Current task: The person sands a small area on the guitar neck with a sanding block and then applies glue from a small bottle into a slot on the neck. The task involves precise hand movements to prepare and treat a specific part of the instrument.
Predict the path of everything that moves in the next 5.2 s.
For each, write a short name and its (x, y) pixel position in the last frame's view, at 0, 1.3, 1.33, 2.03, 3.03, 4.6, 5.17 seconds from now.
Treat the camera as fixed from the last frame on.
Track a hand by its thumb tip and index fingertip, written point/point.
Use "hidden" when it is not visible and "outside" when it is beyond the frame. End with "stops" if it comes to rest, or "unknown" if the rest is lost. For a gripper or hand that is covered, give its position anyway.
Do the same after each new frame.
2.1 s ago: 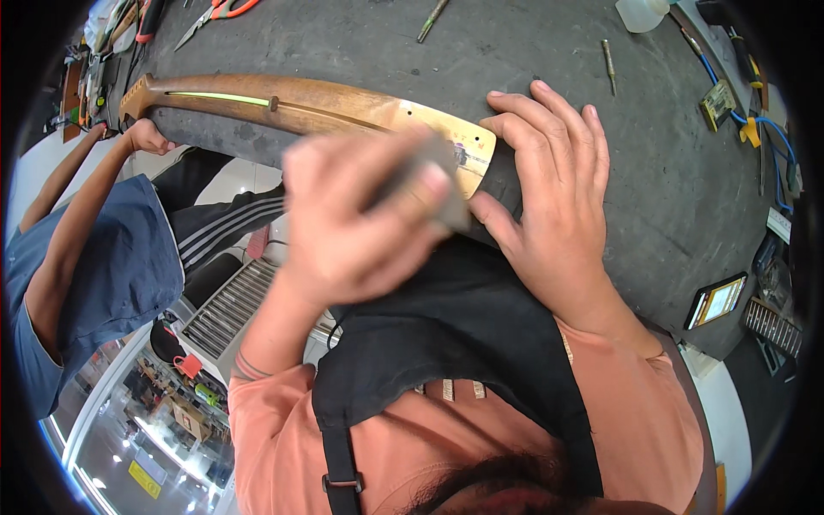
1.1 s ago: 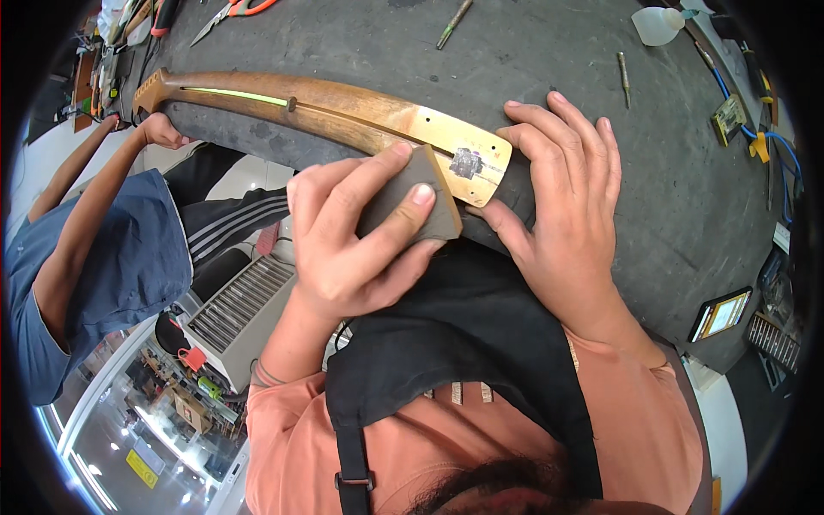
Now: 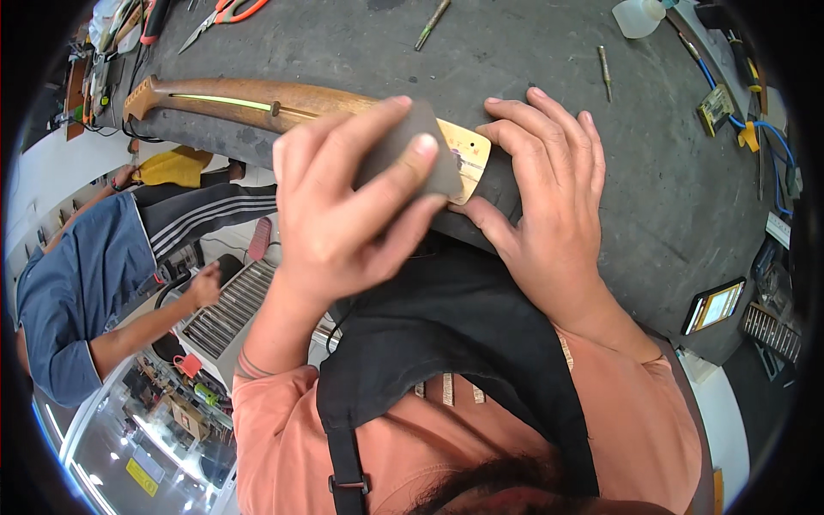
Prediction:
gray sanding block: (408, 154) (416, 129) (409, 120) (401, 163) hidden hidden hidden
small white glue bottle: (639, 15) (639, 15) (639, 15) (639, 15) (639, 15) (372, 199) (377, 198)
left hand: (438, 217)/(447, 168) (451, 211)/(467, 162) (443, 197)/(456, 145) (430, 229)/(439, 181) unknown
right hand: (482, 192)/(489, 134) (485, 192)/(496, 137) (485, 192)/(496, 138) (485, 197)/(491, 135) (607, 96)/(641, 65) (498, 212)/(506, 131) (496, 210)/(506, 132)

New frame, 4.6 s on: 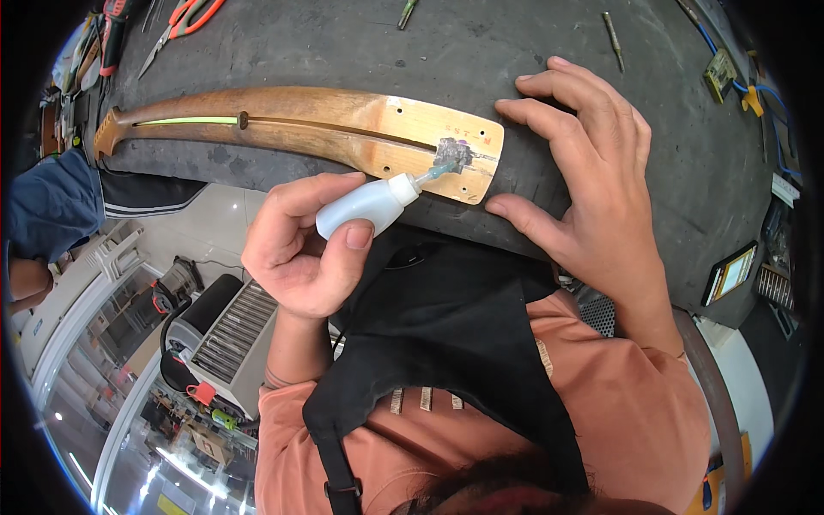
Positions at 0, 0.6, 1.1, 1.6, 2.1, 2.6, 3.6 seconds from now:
small white glue bottle: (368, 207) (374, 206) (375, 206) (381, 204) (371, 202) (349, 200) (362, 194)
left hand: (360, 222)/(340, 178) (361, 217)/(343, 175) (366, 219)/(348, 179) (373, 213)/(352, 173) (358, 212)/(344, 172) (336, 219)/(326, 176) (345, 201)/(341, 164)

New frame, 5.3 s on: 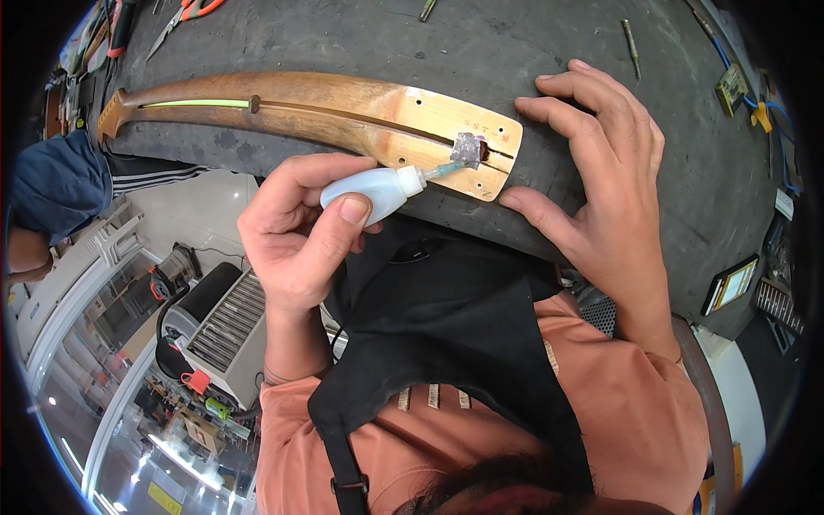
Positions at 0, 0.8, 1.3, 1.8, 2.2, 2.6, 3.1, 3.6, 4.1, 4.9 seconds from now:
small white glue bottle: (372, 192) (364, 183) (362, 181) (363, 181) (365, 181) (360, 178) (356, 179) (356, 173) (354, 178) (351, 179)
left hand: (352, 192)/(354, 158) (344, 185)/(347, 149) (345, 179)/(346, 146) (348, 183)/(346, 147) (346, 181)/(348, 145) (341, 180)/(343, 146) (338, 180)/(337, 144) (336, 170)/(338, 140) (334, 177)/(339, 145) (329, 178)/(336, 147)

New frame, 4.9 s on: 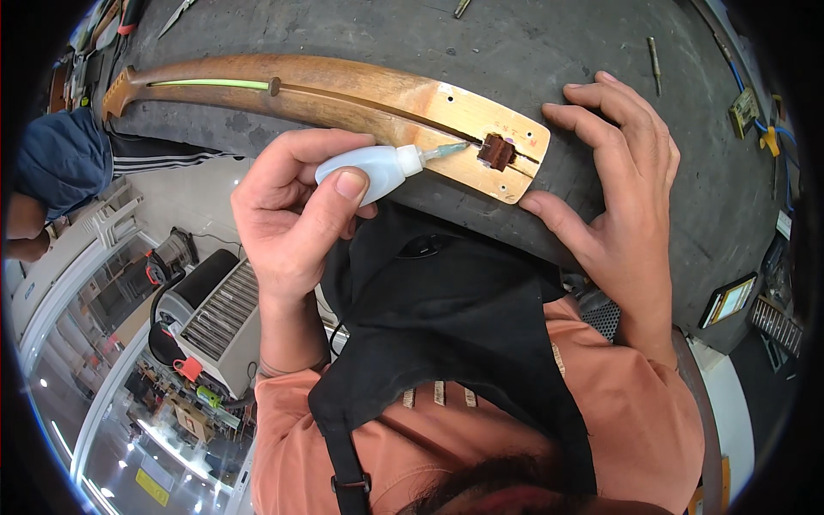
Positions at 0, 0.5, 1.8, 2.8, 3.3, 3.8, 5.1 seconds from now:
small white glue bottle: (369, 171) (370, 171) (373, 180) (380, 185) (376, 178) (379, 160) (388, 152)
left hand: (349, 169)/(355, 137) (351, 171)/(354, 138) (355, 180)/(358, 146) (364, 184)/(365, 147) (358, 179)/(360, 142) (366, 179)/(359, 118) (361, 161)/(348, 120)

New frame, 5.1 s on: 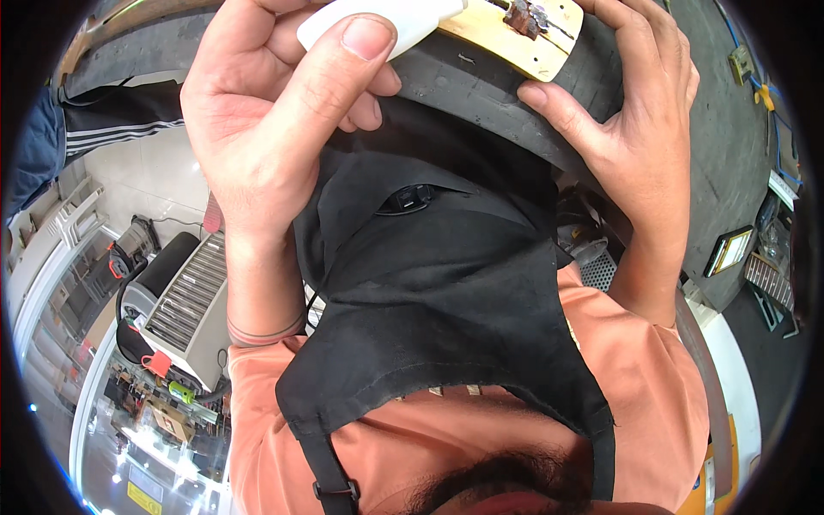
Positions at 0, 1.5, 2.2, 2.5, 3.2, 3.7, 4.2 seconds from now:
small white glue bottle: (386, 19) (416, 26) (415, 24) (411, 18) (408, 19) (409, 22) (415, 35)
left hand: (354, 16)/outside (365, 21)/outside (370, 10)/outside (360, 6)/outside (358, 2)/outside (369, 3)/outside (365, 18)/outside

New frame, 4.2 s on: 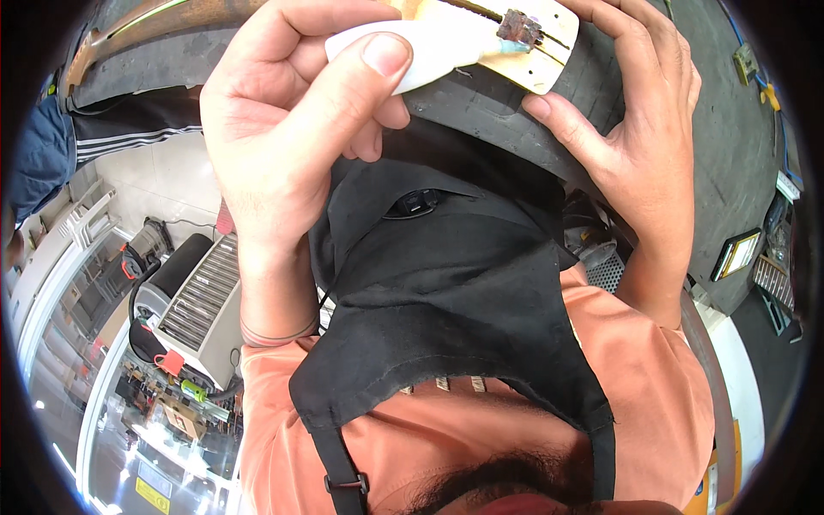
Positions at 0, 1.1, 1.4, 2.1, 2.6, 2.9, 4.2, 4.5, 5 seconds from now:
small white glue bottle: (412, 51) (414, 49) (412, 46) (418, 45) (434, 45) (429, 45) stops
left hand: (361, 38)/(375, 11) (370, 37)/(380, 9) (369, 35)/(380, 8) (370, 33)/(382, 5) (399, 34)/(399, 6) (398, 34)/(395, 5) (395, 43)/(381, 1) stops

